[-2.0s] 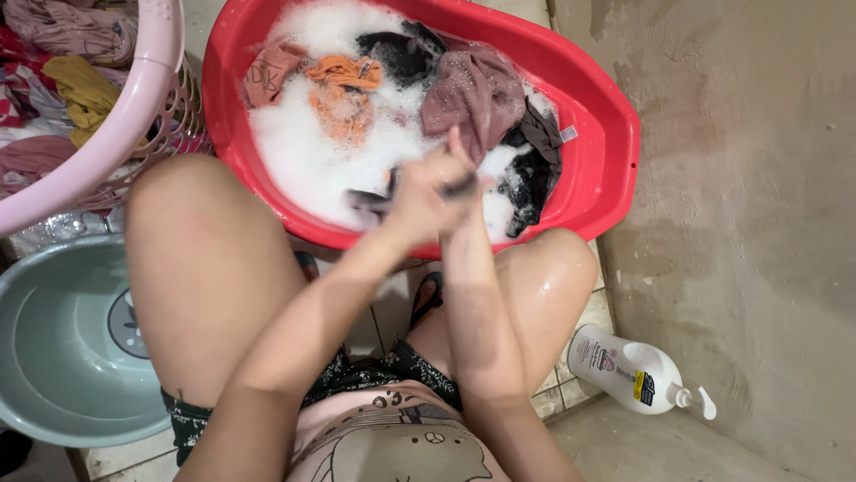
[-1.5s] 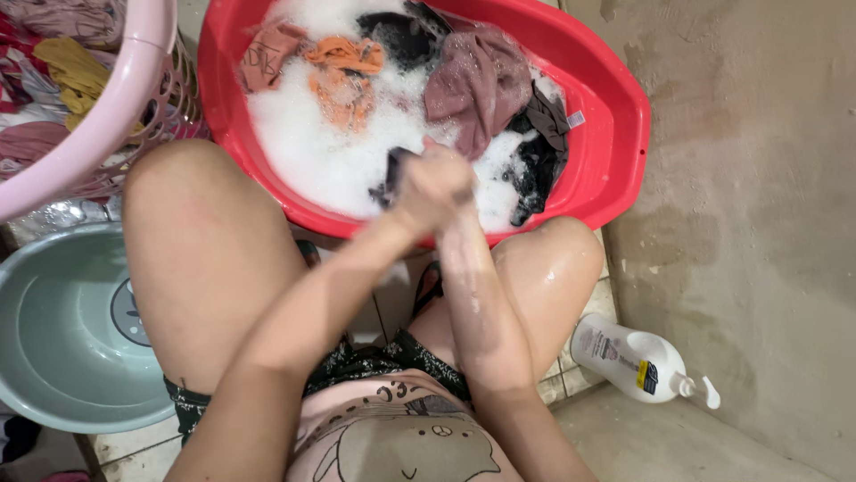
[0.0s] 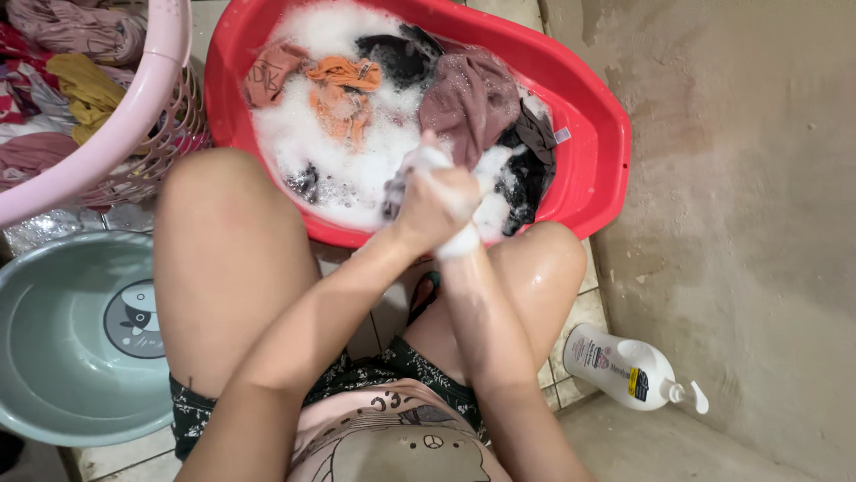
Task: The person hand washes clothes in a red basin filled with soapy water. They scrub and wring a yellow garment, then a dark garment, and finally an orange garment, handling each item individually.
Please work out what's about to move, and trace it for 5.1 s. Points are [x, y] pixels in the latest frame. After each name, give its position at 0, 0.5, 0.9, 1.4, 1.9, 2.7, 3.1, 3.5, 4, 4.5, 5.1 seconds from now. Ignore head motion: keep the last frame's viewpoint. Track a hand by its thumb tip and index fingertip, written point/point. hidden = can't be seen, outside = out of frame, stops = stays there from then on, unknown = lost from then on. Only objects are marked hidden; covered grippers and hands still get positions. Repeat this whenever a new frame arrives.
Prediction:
dark grey garment: [399, 191] [401, 206] [412, 195] [400, 190] [398, 188] [377, 176] [373, 173] [401, 162] [388, 171] [377, 180] [409, 191]
left hand: [452, 171]/[459, 170] [433, 141]/[431, 149] [435, 139]/[429, 148] [463, 192]/[461, 196] [425, 147]/[427, 146] [434, 154]/[431, 155] [436, 163]/[434, 167] [389, 95]/[382, 109] [448, 162]/[442, 165] [436, 160]/[429, 159] [438, 151]/[439, 153]
right hand: [450, 140]/[434, 140] [420, 147]/[408, 142] [457, 135]/[449, 143] [434, 134]/[423, 134] [411, 155]/[400, 153] [416, 170]/[405, 158] [423, 164]/[408, 150] [428, 165]/[413, 156] [422, 154]/[405, 150] [430, 153]/[421, 163] [422, 156]/[411, 159]

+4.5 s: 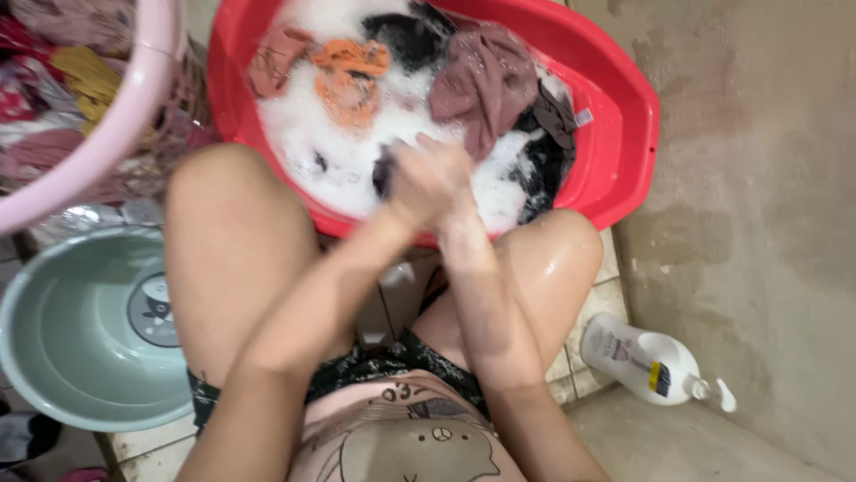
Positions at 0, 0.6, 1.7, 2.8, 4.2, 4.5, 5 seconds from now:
dark grey garment: [385, 171] [420, 182] [434, 173] [479, 146] [444, 169] [431, 191] [398, 171]
left hand: [446, 150]/[439, 148] [450, 139]/[450, 142] [440, 150]/[422, 155] [443, 177]/[439, 164] [390, 177]/[377, 170] [445, 158]/[442, 135] [476, 147]/[473, 138]
right hand: [441, 142]/[432, 152] [433, 145]/[422, 148] [482, 145]/[479, 145] [566, 115]/[530, 110] [423, 184]/[425, 173] [415, 177]/[411, 167] [496, 140]/[462, 130]

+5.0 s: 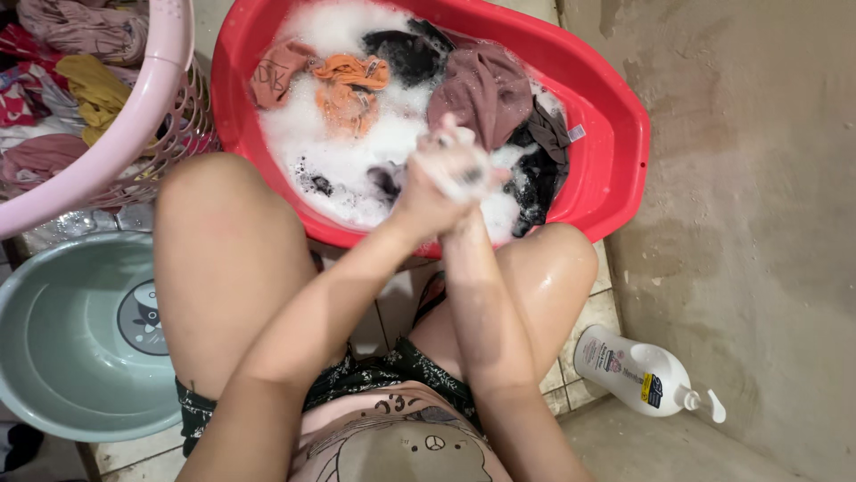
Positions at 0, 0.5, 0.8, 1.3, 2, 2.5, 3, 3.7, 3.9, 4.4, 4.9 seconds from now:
dark grey garment: [395, 181] [383, 168] [397, 187] [429, 147] [410, 197] [454, 158] [408, 188] [418, 187] [441, 173] [407, 199] [381, 171]
left hand: [469, 159]/[466, 151] [465, 142]/[453, 151] [415, 65]/[405, 80] [412, 140]/[413, 126] [450, 128]/[432, 138] [423, 166]/[412, 170] [423, 145]/[422, 147] [435, 166]/[427, 177] [408, 182]/[395, 176] [426, 153]/[413, 166] [389, 94]/[381, 117]
right hand: [487, 153]/[456, 143] [439, 154]/[414, 144] [409, 153]/[387, 149] [499, 135]/[477, 125] [423, 148]/[394, 148] [514, 128]/[494, 114] [409, 162]/[394, 159] [413, 201]/[418, 165] [505, 152]/[492, 155] [412, 152]/[402, 151] [387, 194]/[380, 191]

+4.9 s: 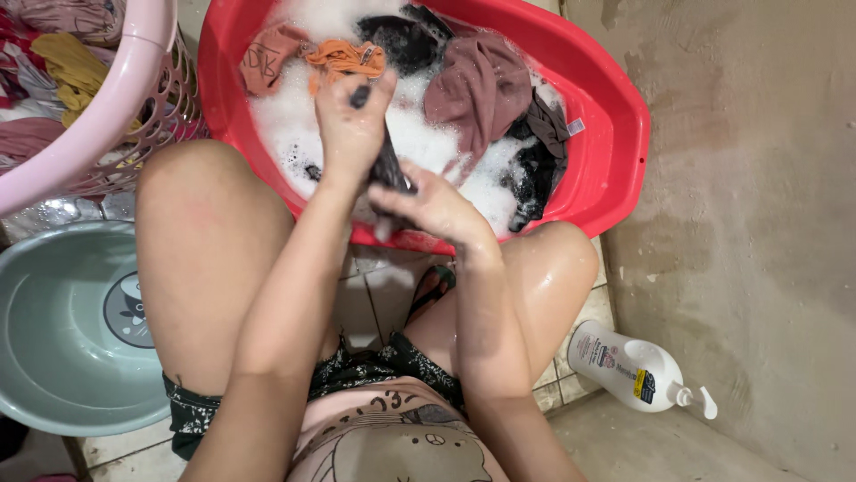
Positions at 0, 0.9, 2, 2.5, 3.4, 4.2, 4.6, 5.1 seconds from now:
dark grey garment: [385, 163] [413, 173] [419, 162] [447, 163] [413, 178] [454, 155] [401, 186] [405, 175]
left hand: [397, 85]/[388, 109] [464, 160]/[450, 159] [433, 100]/[437, 96] [463, 173]/[459, 165] [465, 188]/[460, 189] [386, 114]/[384, 103] [458, 181]/[454, 175] [444, 163]/[440, 154]
right hand: [391, 188]/[384, 184] [441, 153]/[430, 146] [449, 157]/[429, 148] [496, 143]/[451, 128] [440, 151]/[422, 147] [538, 144]/[519, 136] [428, 158]/[415, 139] [412, 162]/[406, 159]

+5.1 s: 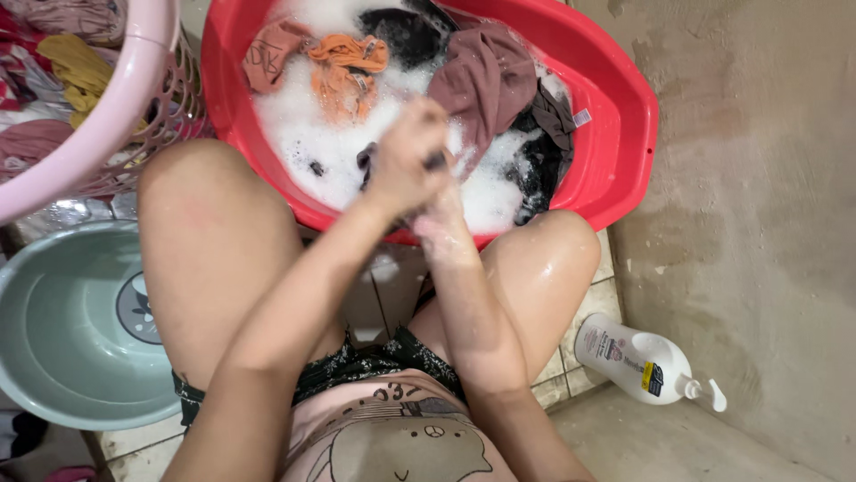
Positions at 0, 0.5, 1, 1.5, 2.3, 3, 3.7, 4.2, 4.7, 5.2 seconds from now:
dark grey garment: [401, 171] [432, 181] [460, 143] [428, 182] [402, 176] [420, 160] [462, 122] [462, 128] [451, 148] [432, 163]
left hand: [440, 159]/[436, 150] [431, 122]/[430, 133] [379, 102]/[378, 93] [456, 167]/[448, 168] [390, 186]/[388, 183] [408, 184]/[401, 181] [488, 42]/[488, 48] [448, 93]/[449, 93] [451, 183]/[456, 140] [449, 176]/[441, 172]
right hand: [409, 158]/[403, 155] [443, 173]/[454, 145] [616, 149]/[585, 141] [437, 153]/[427, 147] [401, 217]/[403, 211] [422, 196]/[425, 189] [454, 129]/[452, 114] [477, 106]/[455, 91] [429, 143]/[427, 124] [428, 113]/[428, 139]

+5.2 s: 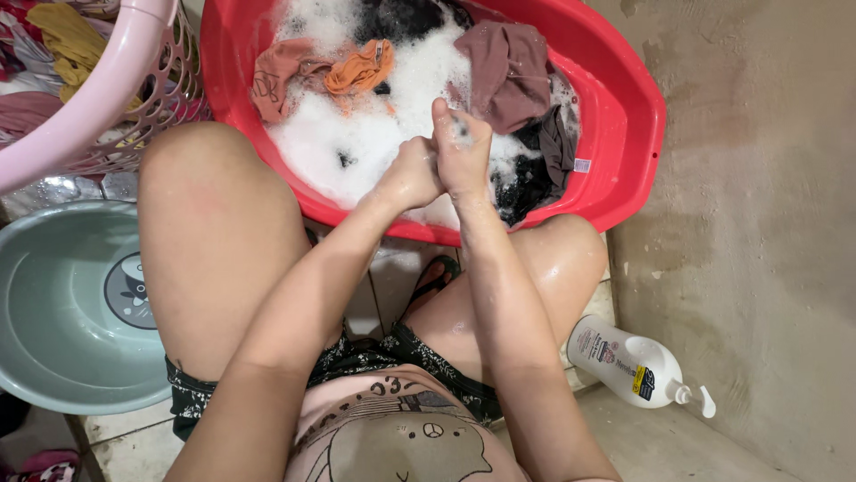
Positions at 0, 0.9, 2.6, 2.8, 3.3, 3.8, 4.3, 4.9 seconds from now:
dark grey garment: [439, 158] [55, 65] [65, 115] stops
orange garment: [358, 70] [358, 70] [455, 120] [403, 98] [461, 142] [426, 135] [465, 129] [476, 134]
salmon pink printed garment: [285, 76] [285, 76] [285, 76] [285, 76] [393, 111] [330, 74] [308, 43] [308, 43]
black sudsy garment: hidden hidden hidden hidden [389, 169] [389, 169] [381, 151] [369, 124]
left hand: [454, 172]/[446, 168] [349, 50]/[332, 24] [364, 43]/[349, 15] [394, 169]/[378, 139] [391, 43]/[391, 42] [355, 63]/[345, 33] [419, 139]/[391, 134] [352, 71]/[352, 61]
right hand: [436, 107]/[435, 134] [361, 127]/[358, 83] [542, 120]/[568, 117] [472, 184]/[479, 168] [460, 179]/[479, 183] [427, 179]/[427, 140] [493, 117]/[482, 107] [494, 118]/[485, 100]

